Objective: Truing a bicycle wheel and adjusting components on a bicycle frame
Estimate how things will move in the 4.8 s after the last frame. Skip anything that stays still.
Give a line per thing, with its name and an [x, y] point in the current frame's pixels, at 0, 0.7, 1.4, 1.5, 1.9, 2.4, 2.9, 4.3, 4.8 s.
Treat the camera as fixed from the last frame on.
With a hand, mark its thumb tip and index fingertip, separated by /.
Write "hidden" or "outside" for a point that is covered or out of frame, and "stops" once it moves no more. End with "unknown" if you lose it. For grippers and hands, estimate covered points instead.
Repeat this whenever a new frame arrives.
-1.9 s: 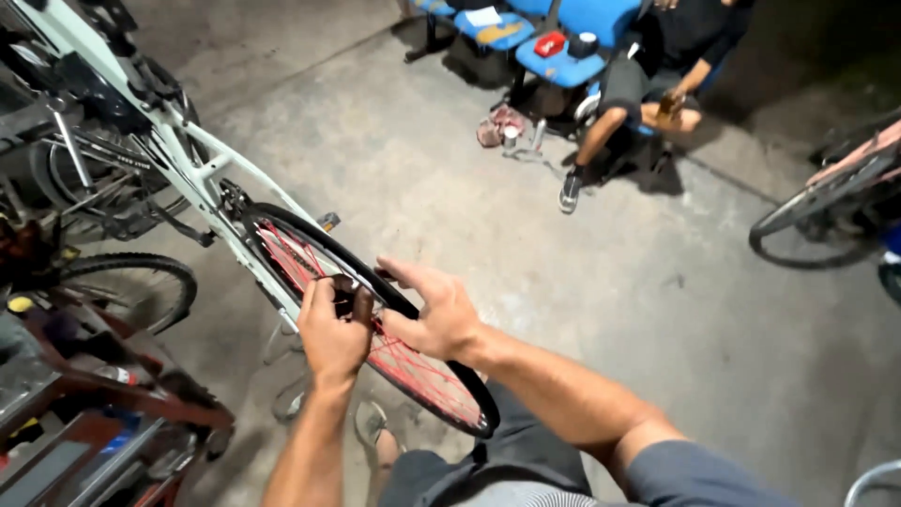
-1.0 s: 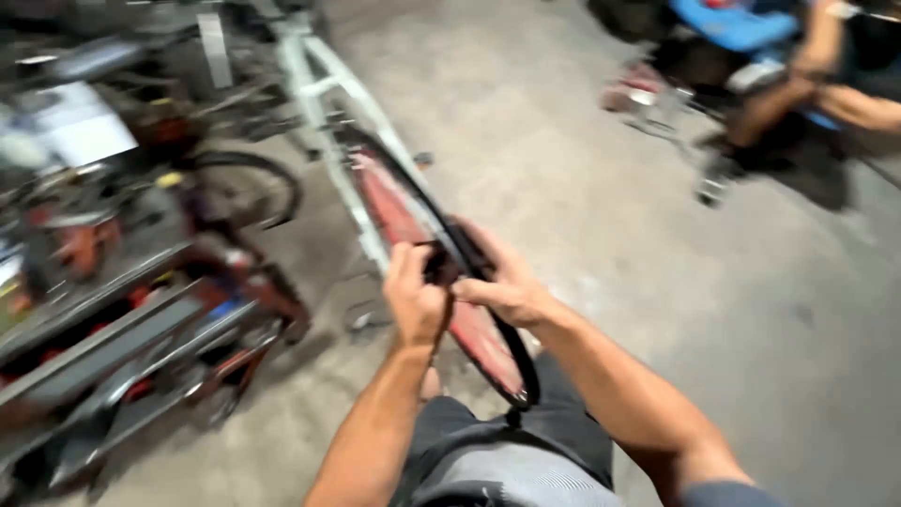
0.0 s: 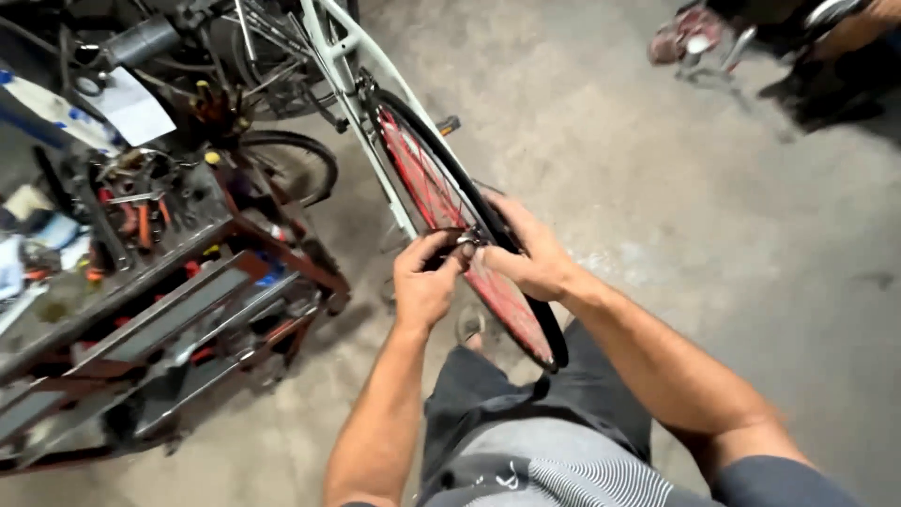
small spoke wrench: [459, 245] [441, 202] [454, 210] [455, 212] [466, 232] [447, 216] [467, 202] [463, 225] [474, 263]
left hand: [473, 248]/[464, 239] [460, 196]/[452, 193] [476, 206]/[462, 203] [470, 208]/[456, 202] [481, 238]/[473, 237] [450, 217]/[448, 202] [471, 196]/[470, 184] [486, 220]/[468, 216] [493, 265]/[484, 253]
right hand: [471, 255]/[475, 191] [483, 246]/[476, 181] [494, 251]/[481, 177] [478, 249]/[468, 178] [488, 285]/[474, 211] [481, 247]/[493, 185] [486, 251]/[483, 198] [481, 263]/[481, 193] [482, 274]/[493, 214]

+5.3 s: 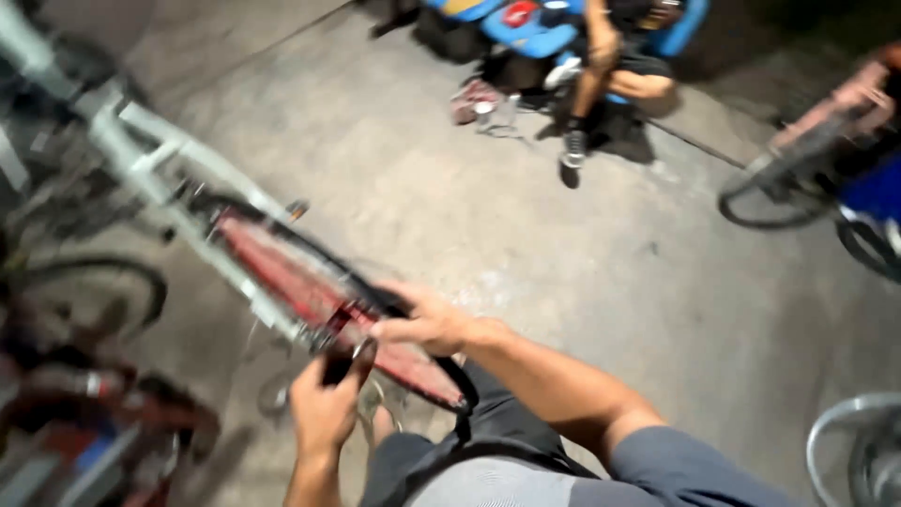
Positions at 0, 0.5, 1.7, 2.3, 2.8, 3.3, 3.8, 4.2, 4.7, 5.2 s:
black bicycle wheel with red spokes: [342, 307] [349, 307] [343, 311] [343, 311] [371, 273] [336, 291] [371, 301] [377, 309] [364, 320] [348, 300]
small spoke wrench: [342, 362] [378, 432] [410, 453] [405, 459] [228, 465] outside [83, 377] [115, 329] [157, 265] [198, 204]
left hand: [368, 352]/[360, 355] [404, 426]/[395, 420] [426, 453]/[418, 450] [423, 461]/[411, 454] [268, 450]/[225, 418] outside [102, 346]/[108, 374] outside [41, 295]/[26, 288] [205, 211]/[192, 194]
right hand: [375, 330]/[358, 296] [452, 335]/[434, 370] [473, 372]/[471, 356] [455, 359]/[451, 355] [532, 379]/[509, 363] [463, 385]/[457, 363] [489, 360]/[488, 359] [508, 431]/[517, 431] [503, 416]/[510, 412] [487, 359]/[487, 364]

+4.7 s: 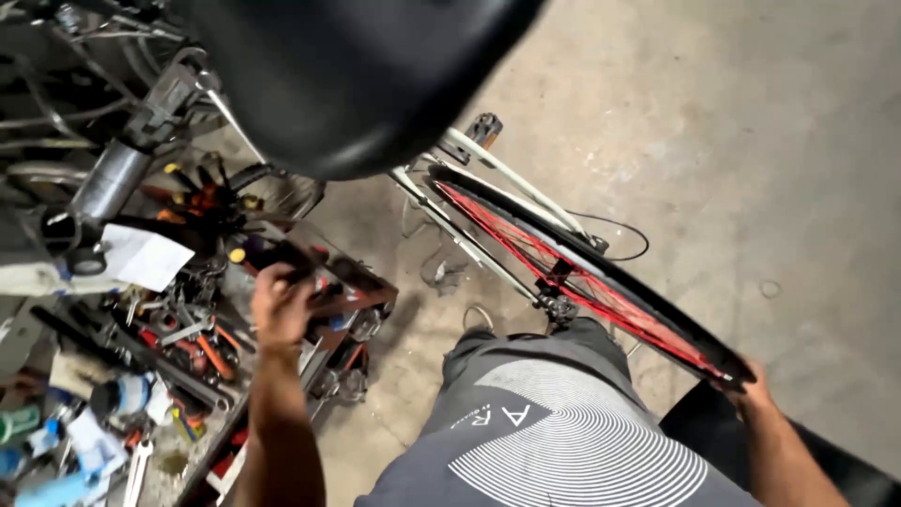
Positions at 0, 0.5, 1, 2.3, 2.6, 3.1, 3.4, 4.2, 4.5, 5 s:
black bicycle wheel with red spokes: [584, 279] [419, 303] stops
small spoke wrench: [413, 263] [450, 204] [450, 189] [350, 336] hidden hidden hidden [189, 462] [186, 458] [167, 444]
bent black metal strip: hidden hidden hidden hidden hidden hidden hidden [249, 345] [249, 340] [195, 399]
left hand: [311, 278]/[296, 268] [459, 213]/[443, 193] [454, 211]/[437, 202] [364, 335]/[343, 326] [275, 327]/[265, 315] [268, 357]/[252, 343] [283, 431]/[280, 423] [193, 457]/[194, 447] [191, 456]/[189, 443] [171, 437]/[181, 423]
right hand: [709, 357]/[715, 351] [702, 302]/[696, 303] [692, 321]/[686, 322] unknown

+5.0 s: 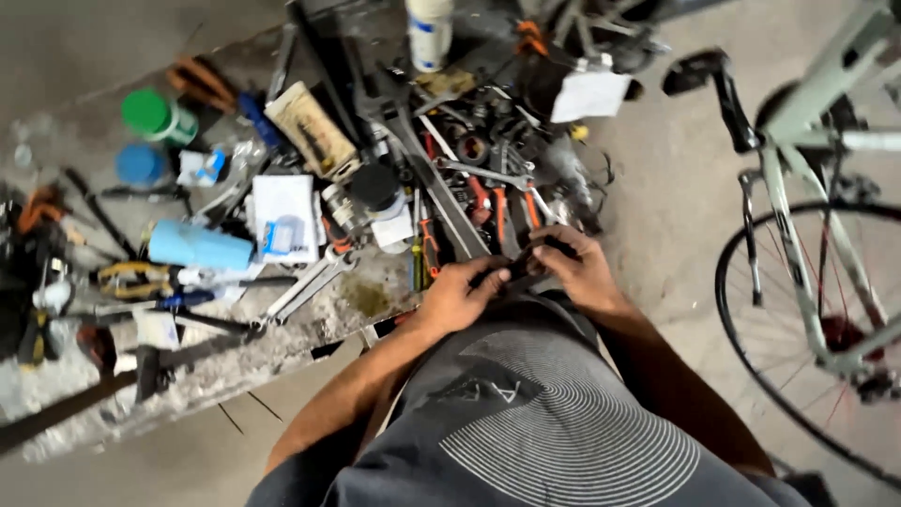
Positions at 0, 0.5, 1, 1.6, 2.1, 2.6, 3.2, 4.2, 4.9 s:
small spoke wrench: [481, 276] [645, 295] hidden hidden hidden hidden hidden hidden hidden
bent black metal strip: [542, 249] [674, 301] outside outside outside [825, 319] [638, 285] [618, 240] [608, 228]
hammer with wooden handle: [92, 397] [92, 397] [92, 397] [92, 397] [92, 397] [92, 397] [92, 397] [134, 394] [628, 317]
left hand: [508, 274]/[508, 264] [677, 305]/[676, 294] outside outside outside [813, 320]/[786, 306] [561, 306]/[551, 295] [158, 386]/[103, 419] [599, 326]/[577, 320]
right hand: [533, 250]/[530, 244] [661, 301]/[658, 294] [888, 368]/[857, 346] [801, 355]/[772, 341] [762, 341]/[741, 334] [848, 354]/[812, 311] [630, 288]/[625, 284] [616, 243]/[614, 235] [612, 231]/[608, 225]

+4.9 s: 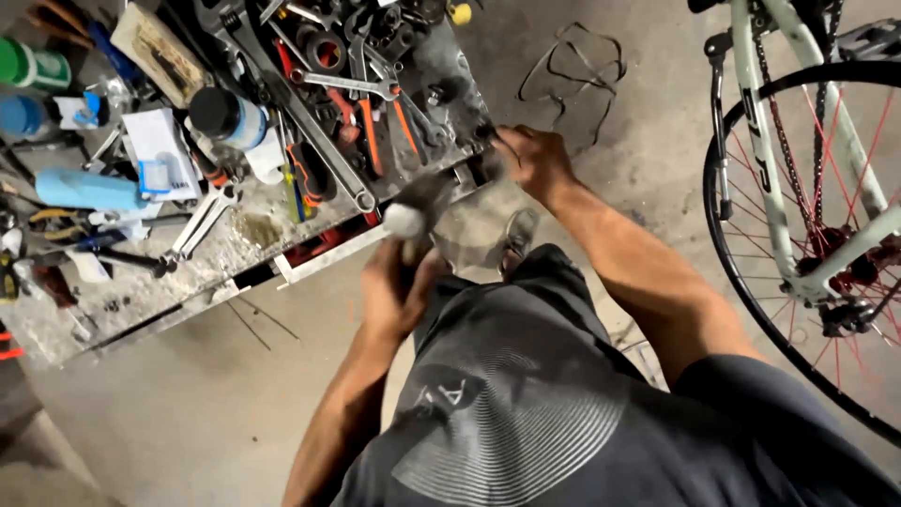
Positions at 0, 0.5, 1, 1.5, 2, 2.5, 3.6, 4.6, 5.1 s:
bent black metal strip: [490, 135] [498, 138] [484, 139] [485, 142] [492, 141] [517, 173] [483, 156] [587, 180] [707, 228]
hammer with wooden handle: [410, 246] [461, 217] [447, 171] [459, 170] [450, 195] [425, 240] [470, 176] [367, 146] [373, 124]
left hand: [434, 255]/[417, 249] [456, 224]/[439, 231] [453, 186]/[416, 177] [465, 168]/[434, 185] [455, 188]/[433, 199] [433, 232]/[423, 251] [474, 190]/[449, 188] [381, 162]/[351, 141] [424, 121]/[409, 98]
right hand: [492, 139]/[494, 131] [502, 145]/[500, 133] [495, 142]/[492, 142] [493, 152]/[497, 155] [498, 143]/[502, 158] [508, 153]/[502, 169] [479, 162]/[483, 174] [574, 183]/[580, 211] [681, 233]/[676, 223]

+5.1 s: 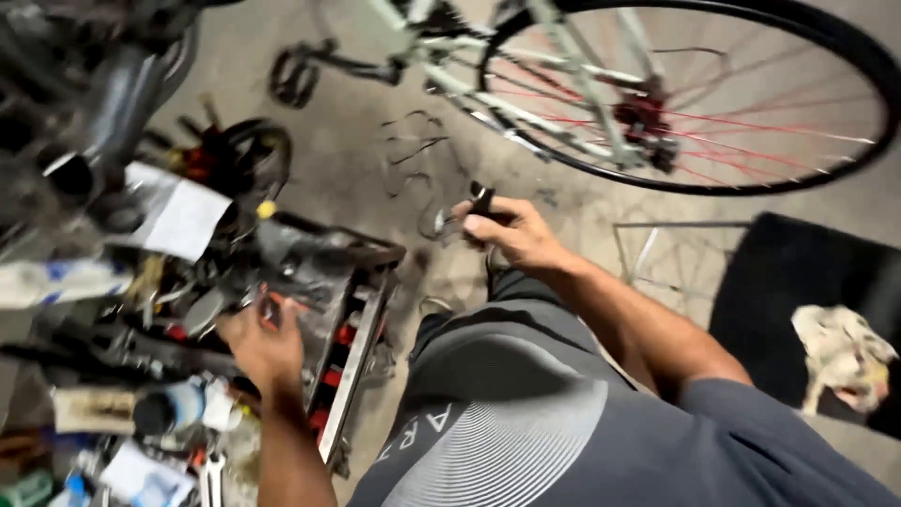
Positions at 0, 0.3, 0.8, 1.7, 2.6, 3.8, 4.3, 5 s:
bent black metal strip: [480, 206] [547, 189] [570, 25] outside [375, 258] [362, 256] [385, 240] [534, 169]
hammer with wooden handle: [237, 335] [332, 319] hidden hidden [236, 363] [245, 323] [225, 379] [353, 350]
left hand: [287, 295]/[262, 292] [526, 218]/[521, 203] [571, 17]/[550, 18] outside [294, 339]/[258, 352] [316, 309]/[318, 328] [265, 375]/[242, 395] [521, 195]/[518, 201]
right hand: [468, 223]/[463, 218] [542, 204]/[518, 189] [639, 217]/[622, 218] [642, 209]/[625, 207] [378, 261]/[378, 249] [390, 265]/[378, 255] [380, 230]/[394, 251] [546, 192]/[509, 178]

